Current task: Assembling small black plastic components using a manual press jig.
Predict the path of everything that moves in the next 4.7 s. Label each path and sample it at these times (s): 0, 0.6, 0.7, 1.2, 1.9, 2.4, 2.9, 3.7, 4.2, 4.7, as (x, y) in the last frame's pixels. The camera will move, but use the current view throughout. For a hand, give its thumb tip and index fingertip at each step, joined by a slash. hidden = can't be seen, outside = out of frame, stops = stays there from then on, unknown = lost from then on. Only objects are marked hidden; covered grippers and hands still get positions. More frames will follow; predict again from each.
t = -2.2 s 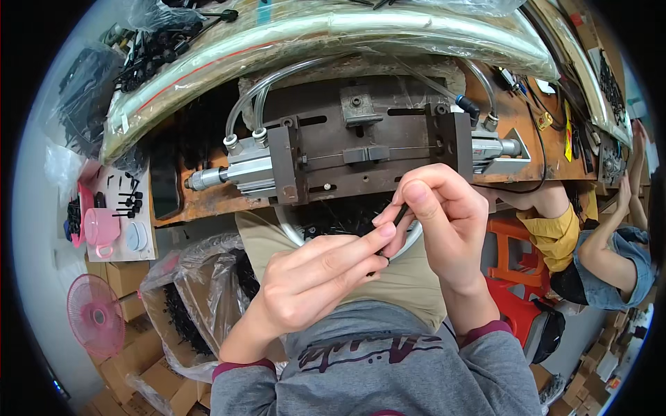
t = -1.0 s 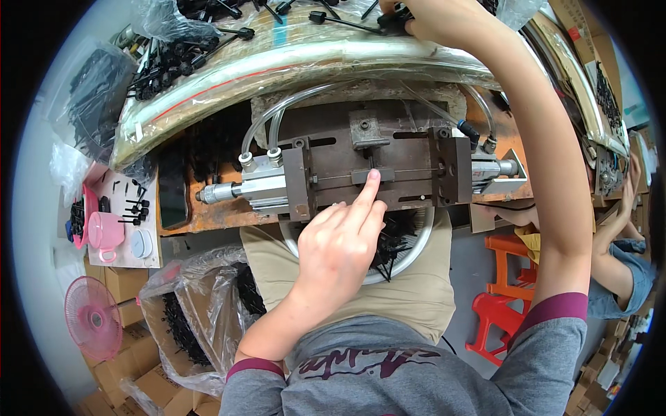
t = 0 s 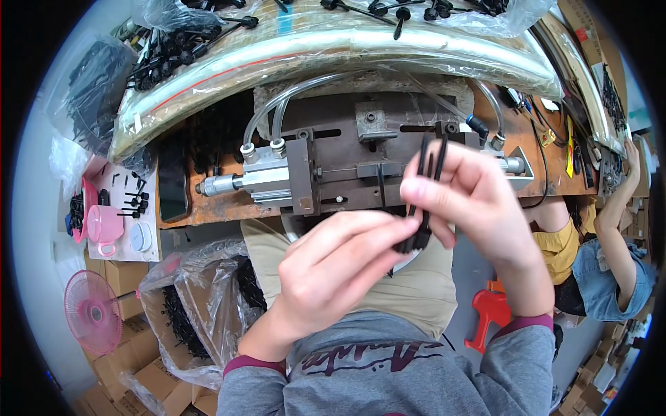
small bunch of black brush wands: (425, 198) (459, 217) (458, 223) (453, 220) hidden hidden hidden hidden hidden hidden
black plastic brush wand: hidden hidden hidden hidden (454, 210) (458, 218) (437, 225) (423, 246) (397, 218) (377, 158)
left hand: (396, 255)/(408, 223) (376, 229)/(380, 207) (378, 226)/(380, 204) (376, 225)/(380, 205) (379, 232)/(379, 211) (381, 226)/(382, 205) (407, 281)/(420, 261) (402, 300)/(405, 278) (388, 272)/(389, 245) (378, 222)/(378, 203)
right hand: (406, 183)/(404, 188) (456, 222)/(450, 207) (454, 226)/(448, 211) (436, 215)/(444, 214) (465, 215)/(459, 178) (452, 216)/(455, 187) (434, 217)/(429, 201) (440, 209)/(431, 214) (460, 150)/(457, 130) outside

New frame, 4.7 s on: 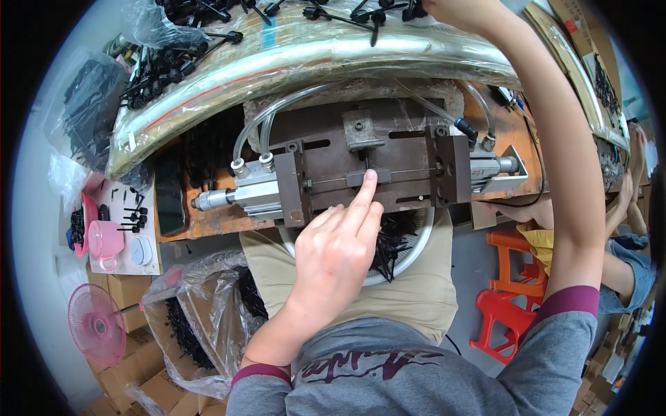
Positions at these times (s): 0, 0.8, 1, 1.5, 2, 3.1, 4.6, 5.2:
bunch of black brush wands: hidden hidden (463, 7) (413, 160) (465, 181) (464, 213) (458, 226) (468, 241)
black plastic brush wand: hidden hidden hidden hidden hidden (402, 263) (327, 230) (388, 274)
left hand: (372, 230)/(371, 211) (374, 231)/(373, 212) (379, 245)/(378, 223) (401, 250)/(383, 189) (374, 242)/(378, 217) (375, 314)/(380, 261) (371, 258)/(343, 207) (381, 248)/(384, 224)
right hand: (429, 1)/outside outside outside (401, 191)/(402, 172) (432, 196)/(445, 183) (491, 200)/(475, 191) (451, 232)/(455, 211) (449, 238)/(449, 215)

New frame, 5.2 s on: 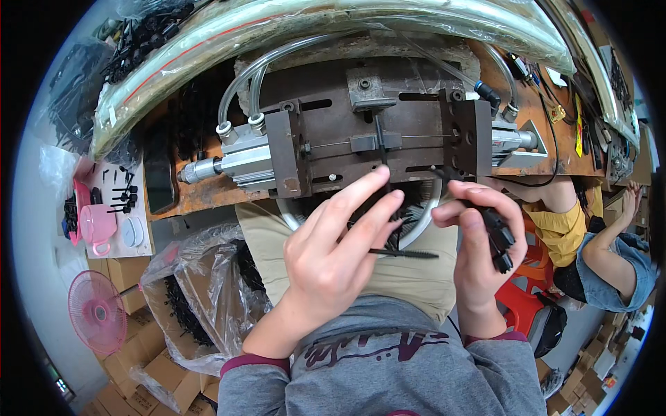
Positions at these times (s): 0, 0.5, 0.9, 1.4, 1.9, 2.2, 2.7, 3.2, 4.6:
bunch of black brush wands: (487, 220) (520, 221) (514, 226) (492, 241) (464, 240) (451, 241) (434, 239) (478, 228) (488, 235)
black plastic brush wand: (395, 253) (397, 224) (397, 204) (335, 278) (291, 256) (301, 246) (372, 292) (397, 231) (396, 247)
black plastic brush wand: (382, 151) (376, 137) (376, 136) hidden hidden hidden hidden hidden hidden
black plastic brush wand: hidden hidden hidden (394, 219) (380, 227) (318, 222) (393, 299) (400, 229) (401, 225)
black plastic brush wand: hidden hidden hidden hidden hidden hidden (404, 206) (378, 142) hidden
left hand: (388, 223)/(394, 195) (375, 206)/(380, 183) (373, 204)/(380, 181) (382, 282)/(386, 256) (340, 257)/(356, 205) (345, 235)/(377, 246) (415, 267)/(409, 238) (375, 209)/(379, 189) (372, 216)/(380, 194)
right hand: (466, 215)/(467, 189) (492, 217)/(519, 207) (491, 211)/(496, 198) (459, 242)/(491, 220) (435, 231)/(445, 230) (423, 237)/(429, 231) (417, 250)/(411, 216) (454, 216)/(476, 208) (448, 260)/(484, 178)

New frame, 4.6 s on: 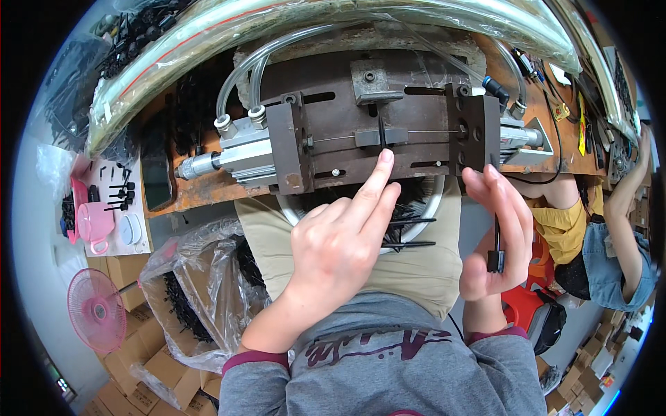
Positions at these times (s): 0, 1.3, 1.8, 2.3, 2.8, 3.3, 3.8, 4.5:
black plastic brush wand: (401, 244) (274, 282) (281, 303) (284, 323) (272, 321) (293, 278) (318, 228) (331, 327)
black plastic brush wand: (406, 222) (313, 282) (319, 305) (325, 326) (312, 307) (334, 261) (360, 206) (402, 241)
black plastic brush wand: hidden (381, 127) (383, 153) hidden hidden hidden hidden hidden
black plastic brush wand: hidden (360, 207) (375, 237) (383, 254) (346, 210) hidden hidden hidden
left hand: (376, 212)/(386, 190) (363, 273)/(359, 253) (361, 296)/(366, 275) (374, 320)/(374, 289) (345, 285)/(334, 255) unknown
right hand: (456, 259)/(493, 176) (394, 199)/(392, 183) (378, 246)/(367, 220) (387, 256)/(369, 250) (394, 226)/(367, 205) (415, 226)/(404, 218) (412, 202)/(388, 172) (429, 186)/(398, 186)

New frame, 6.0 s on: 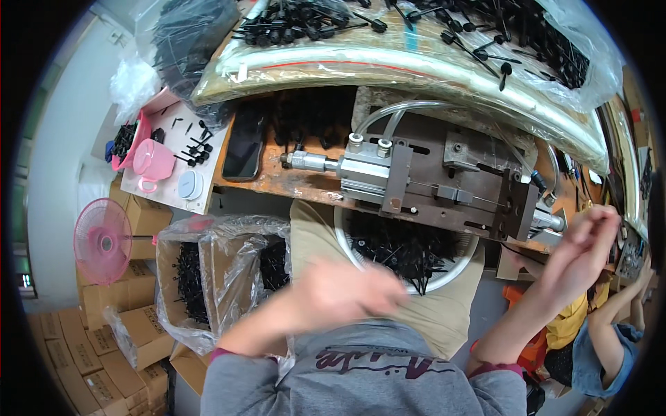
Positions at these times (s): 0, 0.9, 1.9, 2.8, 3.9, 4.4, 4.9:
black plastic brush wand: hidden hidden (401, 321) (400, 335) hidden (451, 254) (455, 270)
black plastic brush wand: hidden hidden (459, 258) (462, 266) (451, 202) (451, 186) (447, 217)
left hand: (377, 297)/(393, 290) (260, 33)/(250, 23) (409, 295)/(434, 284) (404, 303)/(426, 289) (424, 252)/(437, 236) (433, 240)/(441, 224) (432, 304)/(448, 277)
right hand: (594, 217)/(584, 202) (538, 243)/(526, 229) (486, 226)/(467, 229) (483, 238)/(468, 236) (467, 243)/(465, 228) (475, 254)/(473, 236) (485, 244)/(476, 241)

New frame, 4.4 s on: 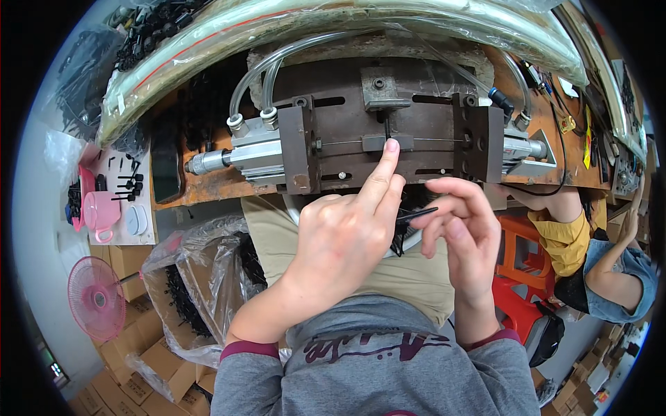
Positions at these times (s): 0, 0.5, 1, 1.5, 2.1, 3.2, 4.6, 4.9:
black plastic brush wand: (411, 216) (414, 241) (427, 251) (428, 254) (425, 255) (388, 133) hidden hidden
black plastic brush wand: (388, 133) (389, 176) hidden hidden hidden hidden hidden hidden
pair of black brush wands: hidden hidden hidden hidden hidden hidden outside (442, 167)
left hand: (385, 204)/(388, 182) (396, 287)/(405, 254) (396, 310)/(406, 288) (393, 311)/(401, 291) (393, 313)/(400, 290) (390, 201)/(391, 179) (400, 265)/(399, 223) (396, 241)/(415, 213)
right hand: (439, 214)/(432, 190) (448, 200)/(436, 197) (465, 198)/(433, 204) (457, 208)/(433, 210) (445, 225)/(425, 221) (432, 230)/(431, 213) outside (417, 162)/(415, 167)

